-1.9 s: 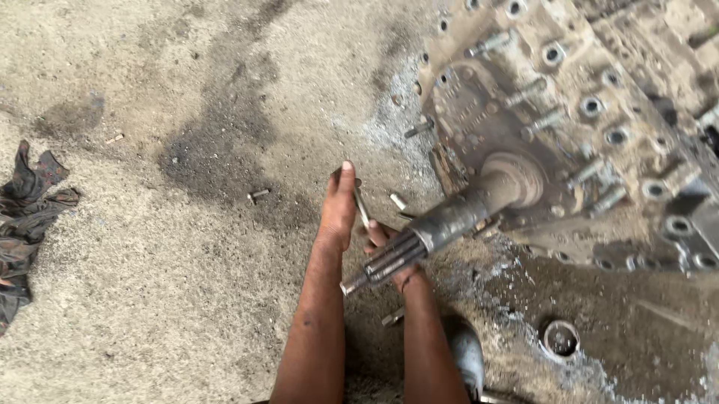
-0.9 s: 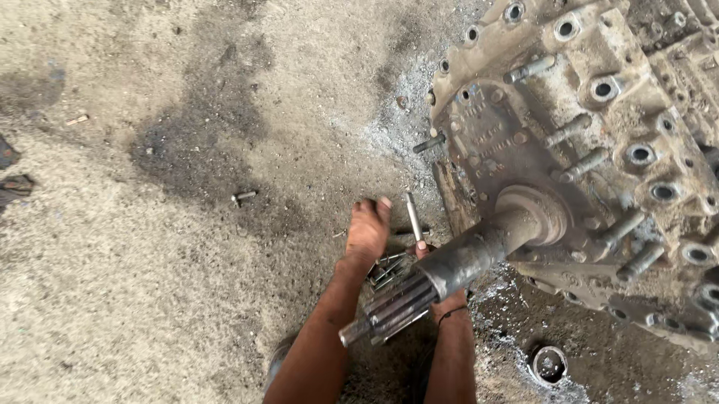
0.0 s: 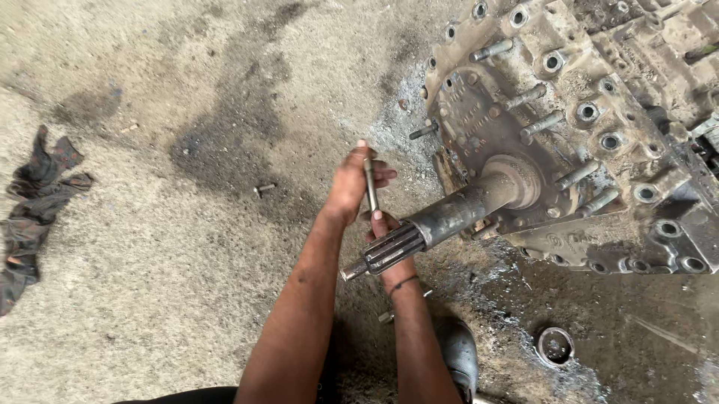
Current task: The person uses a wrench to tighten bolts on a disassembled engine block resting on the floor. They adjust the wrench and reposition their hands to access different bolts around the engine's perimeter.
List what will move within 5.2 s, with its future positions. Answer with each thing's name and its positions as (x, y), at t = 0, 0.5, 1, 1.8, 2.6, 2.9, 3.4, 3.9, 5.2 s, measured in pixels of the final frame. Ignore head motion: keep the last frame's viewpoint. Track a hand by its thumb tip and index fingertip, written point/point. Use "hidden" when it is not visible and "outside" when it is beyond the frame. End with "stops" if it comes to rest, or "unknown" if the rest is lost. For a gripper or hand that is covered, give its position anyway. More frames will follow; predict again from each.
L-shaped steel wrench handle: (371, 189) (384, 172) (360, 155) (364, 156) (386, 164) (383, 162) (380, 154) (378, 154) (363, 148)
steel socket: (364, 151) (410, 134) (412, 131) (412, 134) (424, 136) (421, 136) stops
left hand: (362, 146)/(373, 157) (346, 187)/(342, 185) (306, 189)/(296, 182) (328, 183)/(325, 161) (368, 187)/(362, 190) (359, 194)/(356, 194) (345, 169)/(352, 166) (356, 183)/(348, 152) (323, 153)/(340, 158)
right hand: (377, 212)/(363, 217) (380, 177)/(369, 178) (370, 146)/(361, 144) (371, 148)/(361, 146) (396, 156)/(384, 158) (390, 153)/(379, 156) (370, 153)/(359, 163) (366, 154)/(353, 156) (348, 150)/(339, 149)

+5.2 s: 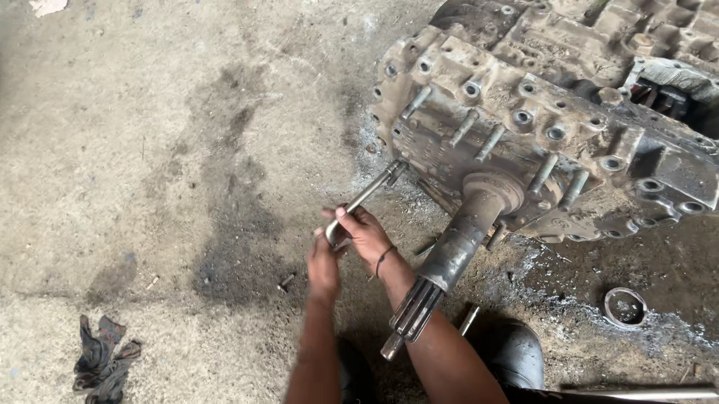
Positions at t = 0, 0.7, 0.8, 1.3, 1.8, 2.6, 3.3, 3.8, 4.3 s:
L-shaped steel wrench handle: (353, 205) (360, 210) (364, 209) (362, 211) (362, 212) (367, 210) (363, 211) stops
left hand: (320, 227)/(338, 221) (325, 232)/(345, 221) (332, 235)/(334, 220) (326, 226)/(345, 212) (326, 222)/(333, 212) (319, 197)/(326, 192) (308, 223)/(324, 209) (312, 229)/(321, 218) (308, 229)/(310, 217)
right hand: (340, 214)/(333, 216) (348, 213)/(341, 217) (347, 213)/(341, 216) (343, 216)/(340, 216) (346, 215)/(341, 216) (351, 217)/(345, 221) (346, 217)/(341, 218) (350, 221)/(347, 219) (349, 219)/(345, 224)

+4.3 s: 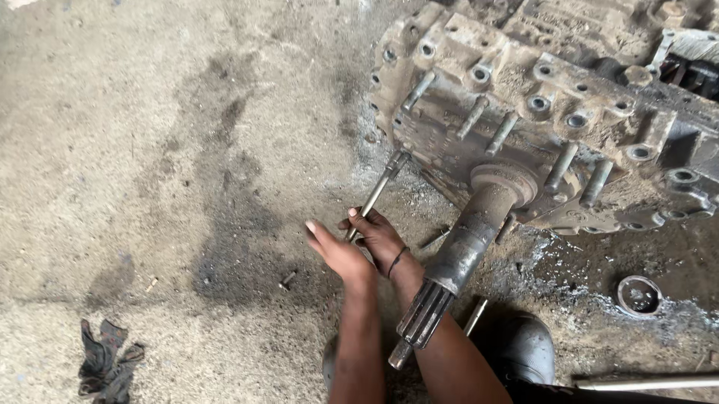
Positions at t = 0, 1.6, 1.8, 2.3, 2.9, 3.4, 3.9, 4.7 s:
L-shaped steel wrench handle: (366, 208) hidden hidden (369, 199) (373, 203) (375, 202) (370, 202) (344, 234)
steel socket: (395, 165) hidden hidden (397, 163) (396, 162) (396, 161) (394, 160) (353, 204)
left hand: (308, 225)/(309, 211) (305, 206)/(315, 203) (345, 204)/(326, 215) (318, 218)/(308, 216) (310, 195)/(292, 189) (303, 199)/(297, 188) (344, 217)/(354, 220) (334, 235)/(340, 264)
right hand: (349, 212)/(345, 217) (296, 199)/(294, 204) (368, 188)/(367, 192) (355, 201)/(354, 204) (355, 207)/(351, 215) (360, 206)/(357, 213) (409, 165)/(393, 164) (346, 220)/(343, 218)

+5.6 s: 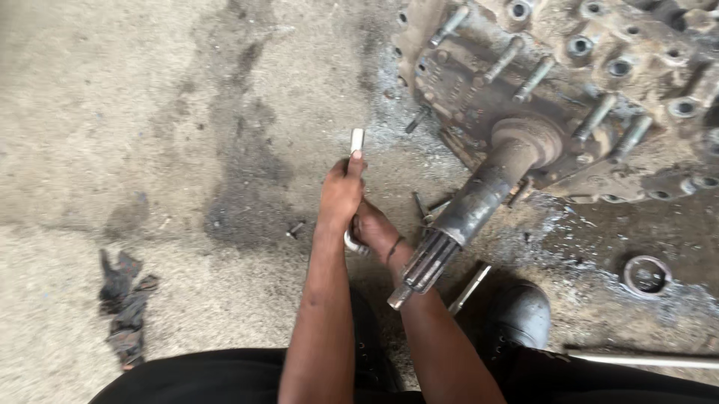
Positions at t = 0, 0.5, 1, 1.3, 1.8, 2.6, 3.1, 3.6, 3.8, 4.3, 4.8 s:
L-shaped steel wrench handle: (354, 196) (371, 146) (365, 140) (362, 142) (358, 142) (353, 139) (356, 138) (365, 133) (362, 141) (361, 136) (358, 143)
steel socket: (357, 139) (390, 97) stops
left hand: (360, 153)/(362, 166) (351, 203)/(336, 191) (340, 177)/(349, 199) (329, 171)/(349, 191) (316, 165)/(336, 178) (306, 162)/(343, 153) (300, 159)/(338, 155) (361, 166)/(343, 133) (314, 136)/(299, 117) (317, 148)/(278, 136) (288, 168)/(316, 153)
right hand: (354, 191)/(343, 197) (368, 144)/(357, 162) (362, 136)/(346, 154) (354, 141)/(343, 156) (345, 152)/(336, 153) (339, 153)/(330, 153) (343, 149)/(334, 149) (345, 151)/(337, 158) (346, 147)/(336, 154) (341, 148)/(332, 153) (333, 155)/(331, 154)

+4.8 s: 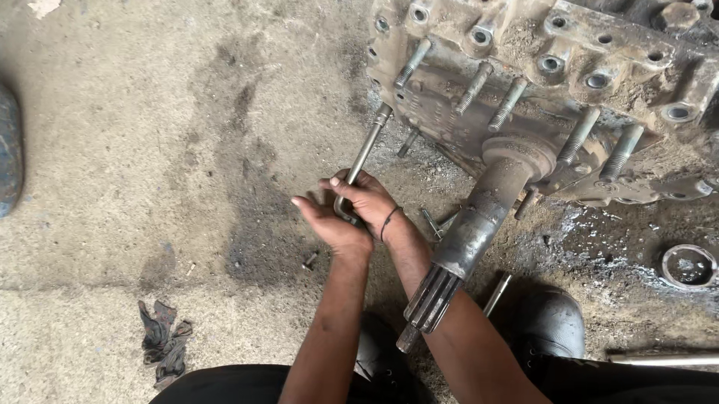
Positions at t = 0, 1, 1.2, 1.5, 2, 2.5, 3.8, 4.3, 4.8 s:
L-shaped steel wrench handle: (357, 166) (355, 170) (362, 169) (359, 170) (359, 172) (366, 166) (341, 175) (353, 174) (341, 153)
left hand: (292, 204)/(318, 182) (287, 204)/(317, 178) (294, 160)/(301, 155) (298, 191)/(305, 182) (301, 191)/(306, 178) (310, 196)/(335, 189) (370, 208)/(369, 209) (315, 179)/(333, 171) (329, 164)/(298, 158)
right hand: (334, 182)/(333, 181) (342, 186)/(340, 182) (345, 183)/(341, 185) (345, 183)/(343, 183) (348, 177)/(346, 180) (350, 181)/(349, 183) (533, 255)/(533, 255) (573, 207)/(567, 210) (465, 206)/(464, 207)

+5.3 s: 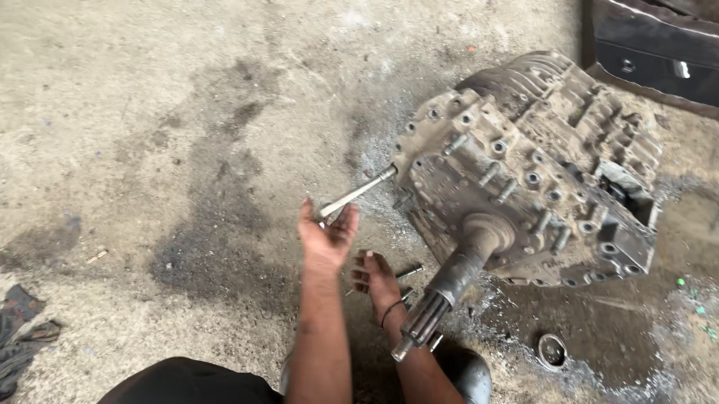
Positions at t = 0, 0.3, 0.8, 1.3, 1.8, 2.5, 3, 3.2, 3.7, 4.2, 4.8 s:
L-shaped steel wrench handle: (347, 199) (357, 211) (354, 207) (327, 260) (315, 291) stops
steel socket: (388, 173) (388, 174) (386, 174) (386, 175) (388, 174) (392, 266) hidden hidden hidden (344, 302) hidden
bunch of steel bolts: (397, 312) (397, 312) (397, 312) (397, 312) (397, 312) (397, 312) (397, 312) (397, 312) hidden hidden (347, 284)
left hand: (313, 206)/(324, 207) (317, 201)/(326, 202) (318, 220)/(340, 228) (307, 191)/(305, 188) (405, 157)/(400, 158) (399, 263)/(392, 272) (363, 297)/(357, 286) (375, 298)/(357, 283) (391, 312)/(384, 307) (391, 295)/(389, 298) (346, 256)/(347, 271)
right hand: (369, 254)/(360, 257) (366, 250)/(354, 254) (359, 209)/(351, 205) (318, 274)/(319, 280) (371, 273)/(367, 279) (420, 268)/(402, 260) (434, 322)/(439, 324) (399, 316)/(403, 322) (388, 320)/(401, 320) (375, 325)/(385, 320) (399, 283)/(403, 272)

